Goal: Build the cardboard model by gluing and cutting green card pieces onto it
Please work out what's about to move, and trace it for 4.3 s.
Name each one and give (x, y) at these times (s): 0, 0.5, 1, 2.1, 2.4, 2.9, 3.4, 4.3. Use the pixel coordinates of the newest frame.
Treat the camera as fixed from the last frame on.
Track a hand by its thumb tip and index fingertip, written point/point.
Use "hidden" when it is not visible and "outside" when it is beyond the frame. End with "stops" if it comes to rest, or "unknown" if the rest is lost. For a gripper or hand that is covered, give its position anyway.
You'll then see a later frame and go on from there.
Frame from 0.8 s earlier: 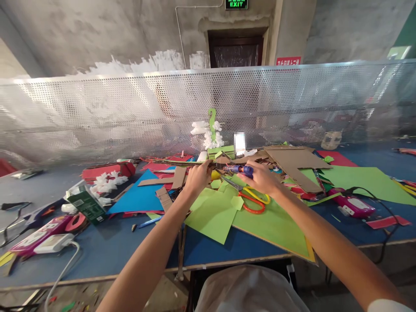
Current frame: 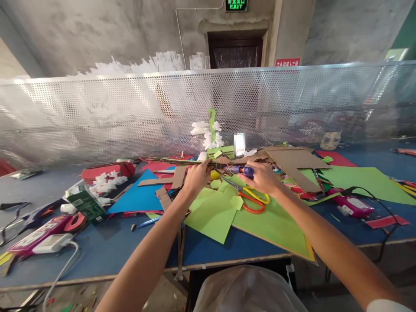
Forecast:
blue-handled glue tool: (243, 171) (248, 164) (243, 170) (246, 165) (246, 166) (246, 165) (247, 164) (243, 170)
right hand: (239, 174)/(246, 176) (244, 169)/(250, 170) (240, 173)/(249, 176) (242, 170)/(247, 171) (242, 170)/(244, 168) (242, 169)/(244, 167) (243, 169)/(245, 169) (238, 174)/(243, 175)

